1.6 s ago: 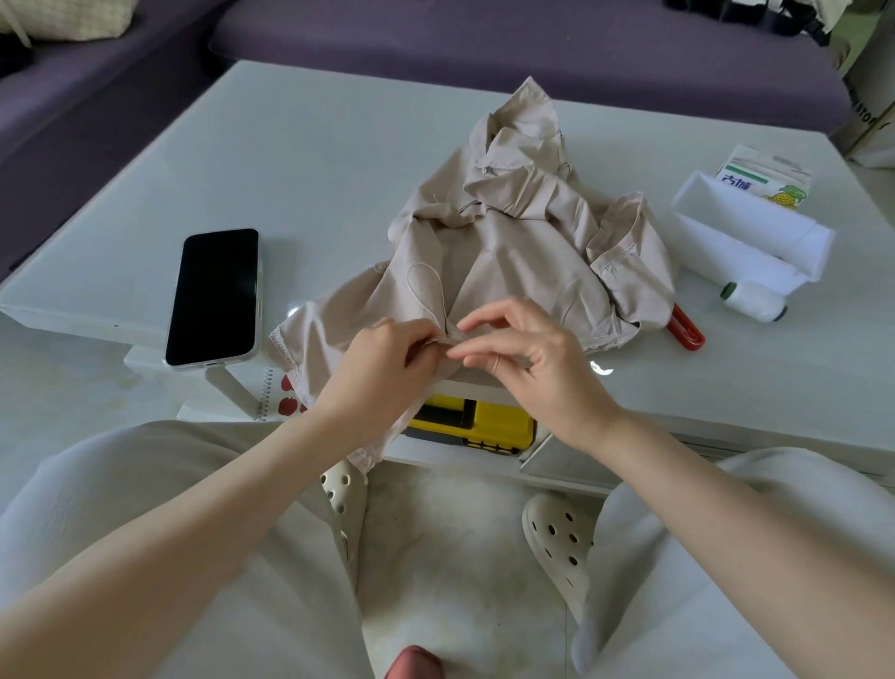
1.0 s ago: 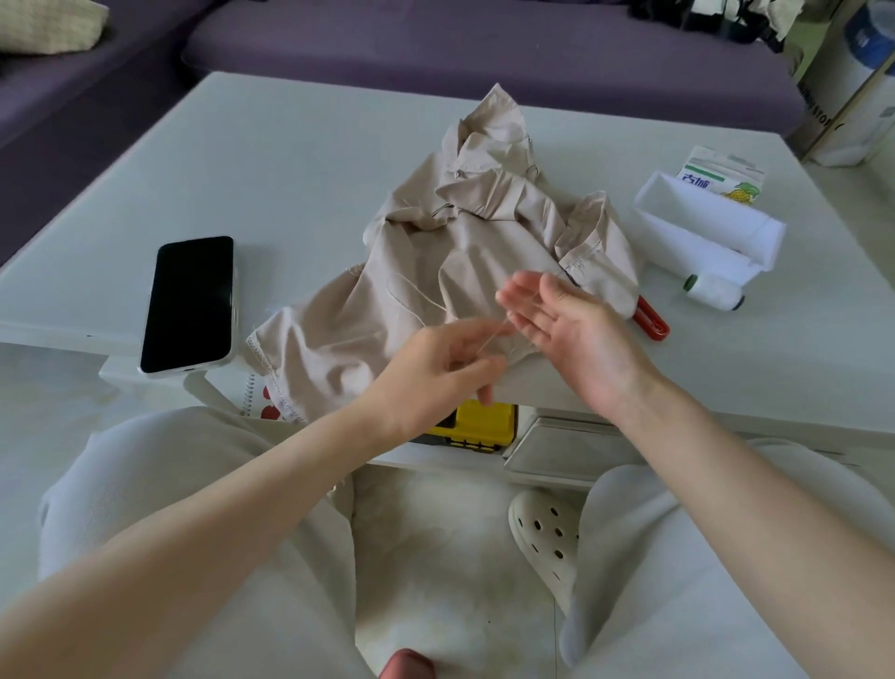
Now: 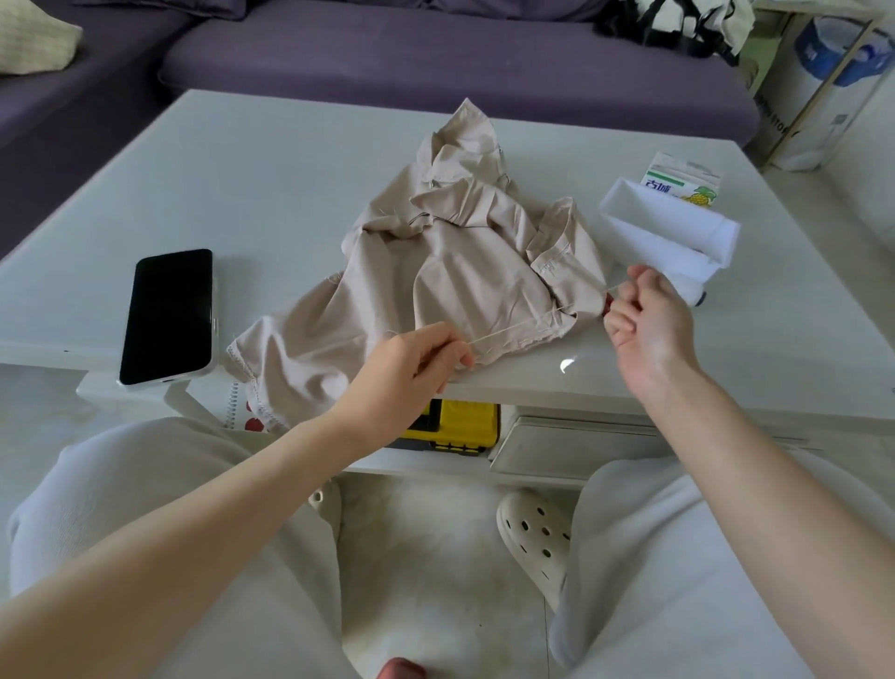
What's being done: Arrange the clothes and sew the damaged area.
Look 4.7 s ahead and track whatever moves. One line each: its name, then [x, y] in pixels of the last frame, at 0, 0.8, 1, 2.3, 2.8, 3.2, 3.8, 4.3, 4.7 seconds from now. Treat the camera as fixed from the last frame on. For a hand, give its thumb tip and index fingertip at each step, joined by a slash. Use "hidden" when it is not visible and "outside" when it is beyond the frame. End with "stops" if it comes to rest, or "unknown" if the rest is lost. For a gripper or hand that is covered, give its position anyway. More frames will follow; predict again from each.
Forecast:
beige shirt: [431, 269] [431, 265] [432, 263] [434, 269] [432, 262] [438, 236] stops
sewing needle with white thread: [632, 272] [514, 308] [589, 288] [504, 329] [490, 320] [511, 273] [456, 289] [452, 290] [460, 284]
left hand: [457, 343]/[468, 364] [475, 355]/[475, 372] [481, 363]/[480, 380] [456, 427]/[448, 361] [425, 386]/[392, 347] [422, 325]/[407, 302] [396, 302]/[405, 298] [422, 315]/[416, 306] [409, 290]/[403, 295]
right hand: [638, 274]/[627, 276] [516, 312]/[498, 326] [582, 295]/[566, 300] [513, 330]/[497, 339] [502, 310]/[491, 330] [521, 266]/[510, 283] [458, 291]/[453, 291] [447, 291]/[449, 295] [465, 281]/[447, 269]

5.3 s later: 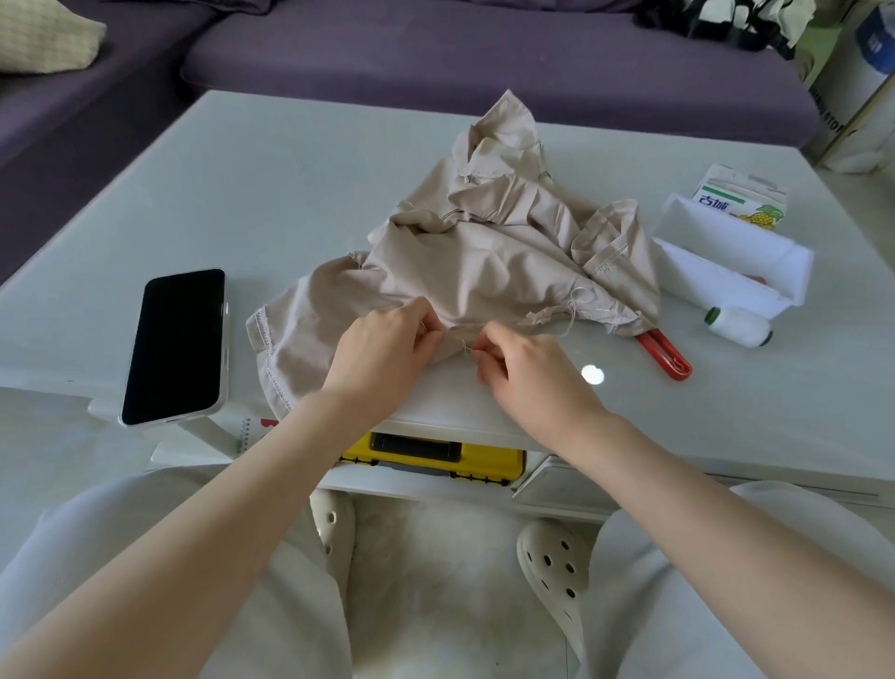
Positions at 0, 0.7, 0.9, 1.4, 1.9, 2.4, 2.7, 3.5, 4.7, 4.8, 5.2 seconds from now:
sewing needle with white thread: [471, 347] [465, 349] [453, 343] [454, 342] [451, 309] [453, 293] [459, 302] [524, 281] [520, 321] [519, 309] [570, 305]
left hand: [434, 323]/[430, 332] [457, 332]/[443, 333] [461, 333]/[450, 335] [456, 341]/[449, 335] [444, 345]/[439, 354] [465, 335]/[479, 339] [467, 323]/[468, 337] [482, 350]/[477, 358] [496, 337]/[485, 356] [490, 334]/[486, 353] [513, 323]/[520, 361]
right hand: [477, 346]/[477, 351] [470, 346]/[468, 346] [469, 341]/[470, 345] [467, 334]/[461, 345] [473, 345]/[460, 368] [473, 328]/[466, 370] [462, 352]/[463, 367] [515, 278]/[511, 293] [515, 302]/[506, 329] [515, 305]/[508, 331] [581, 298]/[567, 310]

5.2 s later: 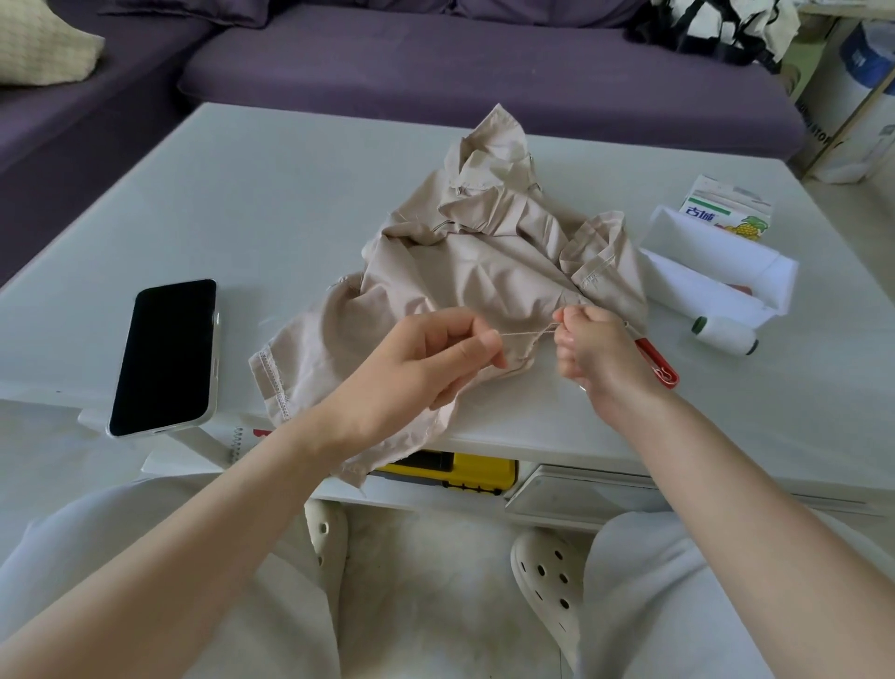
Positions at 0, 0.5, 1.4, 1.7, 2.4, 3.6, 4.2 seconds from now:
sewing needle with white thread: [558, 315] [538, 296] [538, 316] [518, 318] [490, 340] [456, 371] [451, 378]
left hand: [497, 334]/[505, 372] [457, 323]/[466, 353] [463, 306]/[472, 335] [433, 318]/[443, 342] [434, 375]/[430, 372] [403, 421]/[409, 396] [415, 404]/[423, 380]
right hand: [569, 309]/[555, 320] [545, 299]/[525, 312] [542, 316]/[524, 328] [526, 314]/[514, 329] [497, 340]/[495, 355] [461, 367]/[452, 367] [466, 376]/[455, 379]

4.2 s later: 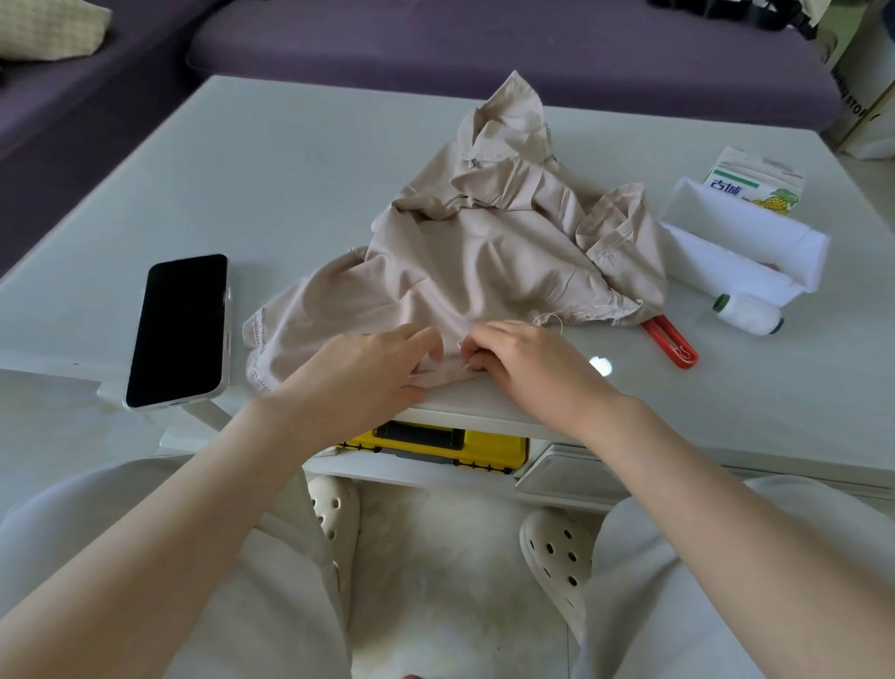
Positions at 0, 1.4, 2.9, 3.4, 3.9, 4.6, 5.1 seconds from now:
sewing needle with white thread: [463, 354] [456, 371] [447, 389] [434, 427] [566, 303] [573, 312] [590, 340]
left hand: [427, 379]/[435, 355] [434, 374]/[449, 367] [448, 339]/[449, 347] [439, 328]/[432, 333] [496, 396]/[521, 377] [519, 381]/[509, 421] [526, 461]/[517, 496]
right hand: [478, 353]/[467, 356] [473, 363]/[449, 361] [462, 359]/[450, 361] [432, 429]/[428, 425] [570, 296]/[544, 321] [565, 312]/[579, 347] [588, 344]/[586, 384]

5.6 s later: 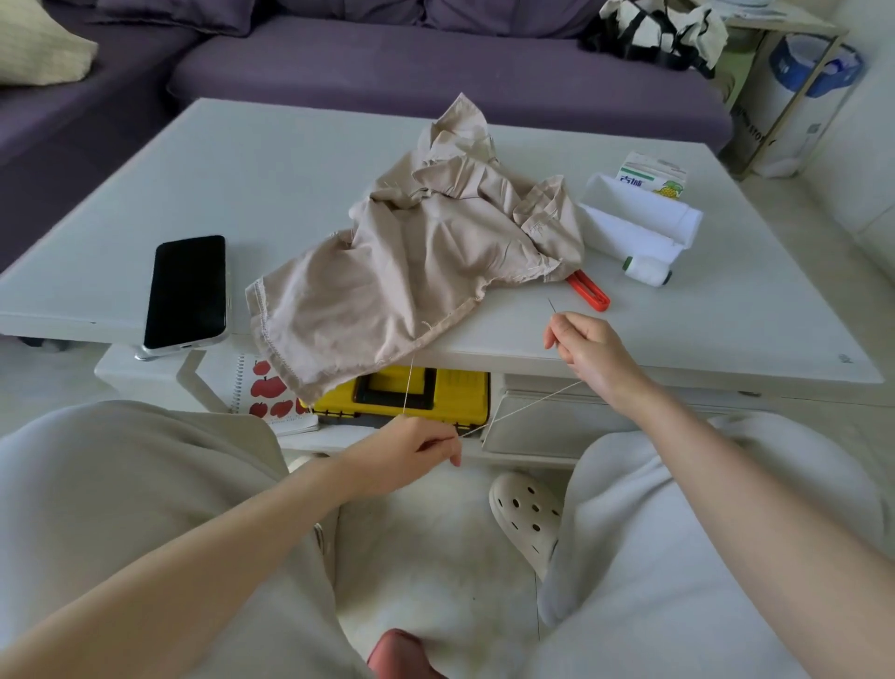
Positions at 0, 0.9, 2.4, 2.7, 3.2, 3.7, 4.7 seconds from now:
sewing needle with white thread: [552, 308] [559, 303] [440, 312] [435, 322] [435, 319] [428, 317] [422, 321]
left hand: [455, 440]/[459, 463] [438, 451]/[437, 462] [369, 348]/[385, 336] [380, 334]/[384, 331] [341, 306]/[366, 310] [407, 324]/[396, 303] [389, 303]/[386, 312]
right hand: [554, 316]/[550, 348] [560, 310]/[547, 340] [431, 331]/[429, 315] [425, 330]/[425, 326] [419, 329]/[427, 326] [421, 316]/[424, 324] [431, 320]/[429, 331]

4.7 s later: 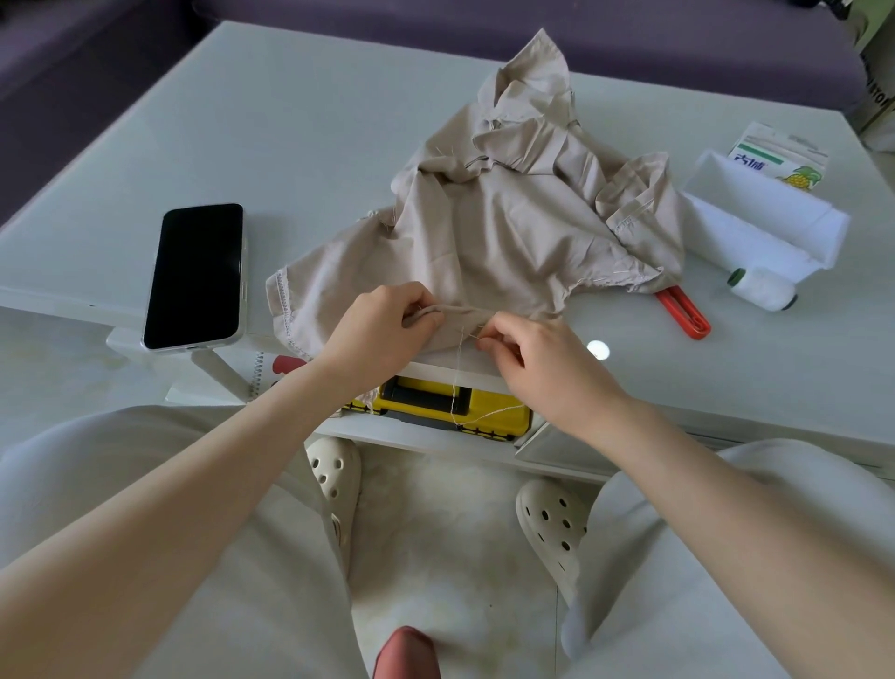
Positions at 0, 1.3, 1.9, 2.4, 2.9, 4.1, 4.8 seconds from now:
sewing needle with white thread: [473, 336] [467, 338] [470, 327] [465, 314] [466, 317] [506, 278] [543, 249]
left hand: [434, 308]/[429, 318] [438, 310]/[434, 320] [456, 331]/[454, 339] [453, 314]/[454, 318] [456, 319]/[456, 329] [477, 347]/[484, 352] [499, 334]/[505, 363]
right hand: [484, 336]/[480, 348] [473, 340]/[477, 352] [468, 332]/[470, 340] [469, 324]/[452, 330] [477, 321]/[480, 319] [494, 290]/[493, 300] [540, 259]/[533, 266]

